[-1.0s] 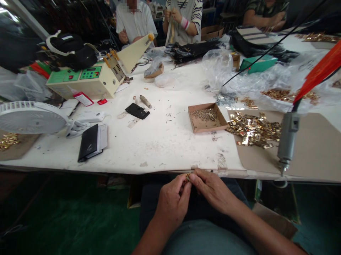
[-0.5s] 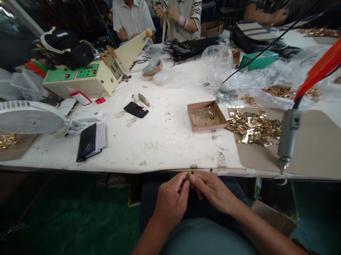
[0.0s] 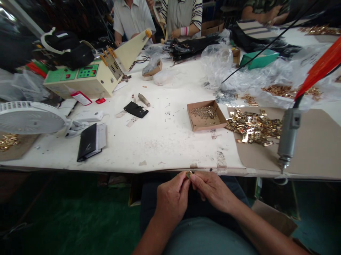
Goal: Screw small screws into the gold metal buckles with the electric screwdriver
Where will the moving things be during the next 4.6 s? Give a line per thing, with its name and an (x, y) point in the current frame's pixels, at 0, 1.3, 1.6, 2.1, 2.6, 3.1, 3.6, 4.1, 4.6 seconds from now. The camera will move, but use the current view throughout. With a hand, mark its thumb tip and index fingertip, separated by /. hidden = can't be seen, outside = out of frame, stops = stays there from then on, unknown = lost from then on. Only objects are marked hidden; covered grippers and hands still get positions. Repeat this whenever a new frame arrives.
small gold metal buckle: (189, 174) (171, 181) (175, 177) (178, 177) (181, 180) (184, 179) stops
left hand: (188, 181)/(192, 179) (169, 192)/(174, 176) (173, 190)/(177, 174) (178, 184)/(179, 175) (183, 186)/(183, 176) (184, 187)/(185, 177) (183, 184)/(186, 174) (184, 184)/(188, 177) (183, 184)/(187, 180)
right hand: (192, 176)/(196, 192) (175, 182)/(175, 185) (178, 180)/(177, 182) (182, 178)/(179, 178) (184, 181)/(181, 181) (186, 184)/(183, 181) (187, 179)/(183, 178) (188, 180)/(187, 183) (187, 180)/(187, 184)

